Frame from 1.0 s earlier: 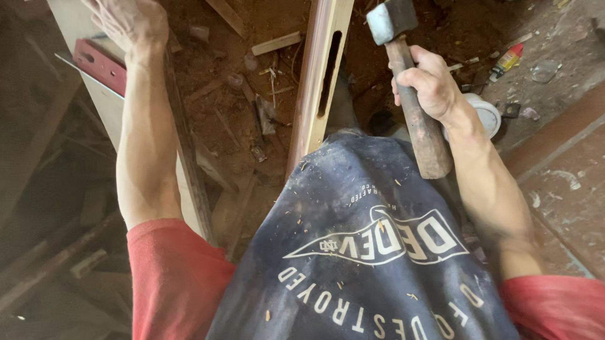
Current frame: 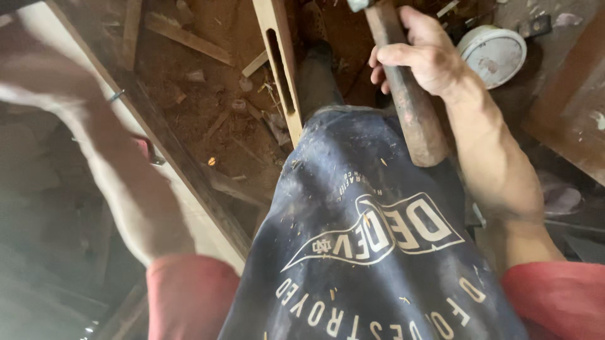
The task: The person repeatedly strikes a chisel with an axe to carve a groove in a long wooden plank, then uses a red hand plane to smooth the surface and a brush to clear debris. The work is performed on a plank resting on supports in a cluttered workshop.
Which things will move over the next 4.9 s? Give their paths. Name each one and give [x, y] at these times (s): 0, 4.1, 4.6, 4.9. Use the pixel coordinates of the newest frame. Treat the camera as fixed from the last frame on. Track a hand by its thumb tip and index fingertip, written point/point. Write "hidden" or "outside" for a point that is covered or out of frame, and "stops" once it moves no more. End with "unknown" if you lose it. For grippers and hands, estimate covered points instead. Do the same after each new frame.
hammer with wooden handle: [399, 71] [308, 42] [360, 63] [387, 74]
left hand: [115, 61]/[97, 53] [299, 35]/[299, 26] unknown
right hand: [385, 52]/[382, 31] [317, 49]/[304, 28] unknown

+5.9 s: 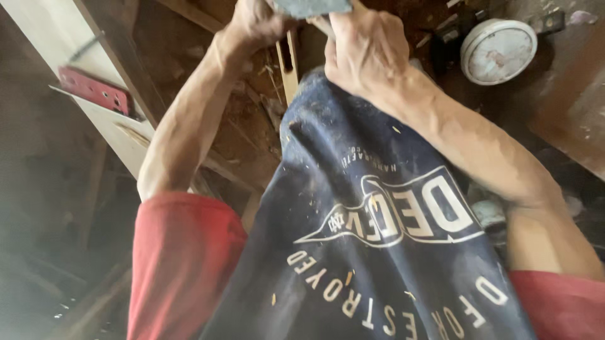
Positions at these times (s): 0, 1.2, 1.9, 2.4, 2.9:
left hand: [296, 22]/[300, 16] [300, 15]/[305, 17] [291, 13]/[286, 8] [301, 19]/[303, 12] [296, 21]/[301, 13]
right hand: [336, 39]/[329, 11] [344, 42]/[344, 24] [347, 34]/[349, 27] [347, 22]/outside [336, 35]/[333, 21]

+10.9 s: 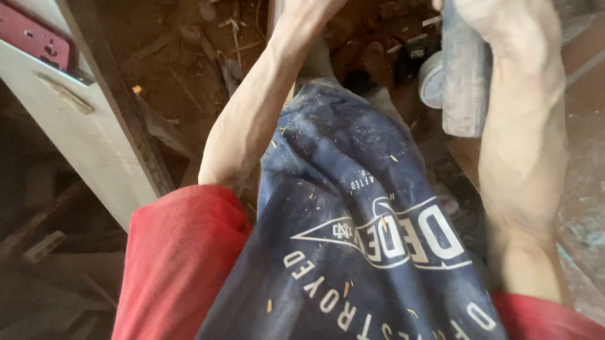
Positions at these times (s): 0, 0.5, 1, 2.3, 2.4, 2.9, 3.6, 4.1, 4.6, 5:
hammer with wooden handle: hidden [435, 36] [411, 4] hidden hidden hidden hidden hidden hidden hidden
chisel with frayed green-wrapped handle: hidden hidden outside outside outside [349, 9] [292, 58] [295, 73] [308, 93] [297, 82]

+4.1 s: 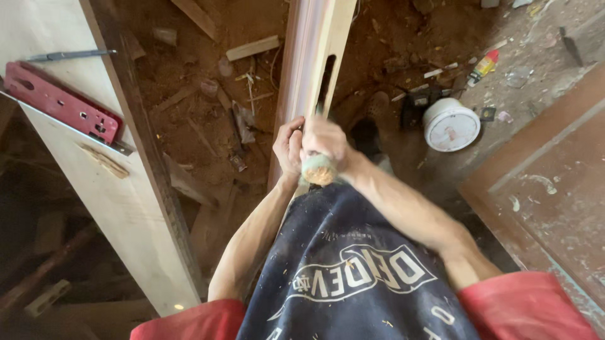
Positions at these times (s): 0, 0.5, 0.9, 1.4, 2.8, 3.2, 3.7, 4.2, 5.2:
chisel with frayed green-wrapped handle: [320, 146] [330, 161] [321, 153] [343, 103] [384, 79] [363, 94] [339, 105] [200, 25] outside
red mortise lock: [61, 104] [61, 104] [61, 104] [61, 104] [61, 104] [61, 104] [61, 104] [61, 104] [74, 109]
dark blue pen: [70, 55] [70, 55] [70, 55] [70, 55] [70, 55] [70, 55] [70, 55] [70, 55] [108, 59]
left hand: [296, 134]/[300, 123] [296, 135]/[302, 125] [296, 133]/[301, 123] [295, 132]/[301, 122] [299, 135]/[306, 125] [299, 135]/[306, 126] [298, 132]/[304, 123] [242, 113]/[248, 110] [117, 110]/[94, 119]
right hand: [294, 145]/[310, 151] [305, 149]/[317, 156] [298, 139]/[312, 146] [322, 98]/[338, 90] [371, 59]/[378, 73] [333, 85]/[354, 83] [329, 93]/[341, 94] [206, 38]/outside [139, 60]/[136, 47]

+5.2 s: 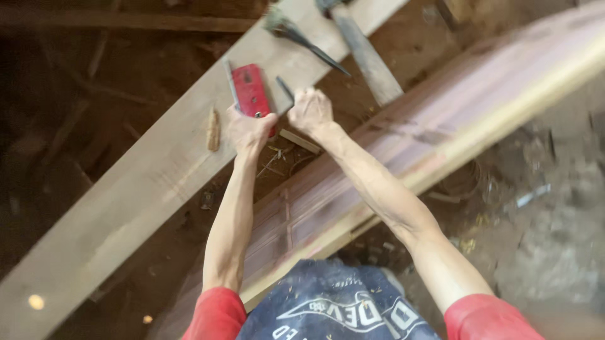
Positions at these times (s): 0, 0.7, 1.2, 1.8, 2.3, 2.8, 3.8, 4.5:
red mortise lock: [250, 94] [448, 284] [398, 236] [380, 208] [377, 214] [369, 213] [378, 203] [371, 202]
dark blue pen: [286, 91] hidden hidden [398, 210] [405, 211] [403, 210] [418, 199] [422, 217]
left hand: [271, 117]/[242, 105] [391, 271]/[397, 241] [288, 228]/[271, 234] [325, 223]/[318, 227] [354, 238]/[347, 219] [348, 234]/[345, 221] [385, 200]/[380, 190] [396, 186]/[389, 173]
right hand: [299, 105]/[302, 99] [445, 282]/[429, 266] [390, 242]/[387, 235] [374, 207]/[383, 214] [385, 203]/[390, 210] [379, 201]/[385, 210] [408, 188]/[409, 191] [431, 198]/[421, 197]

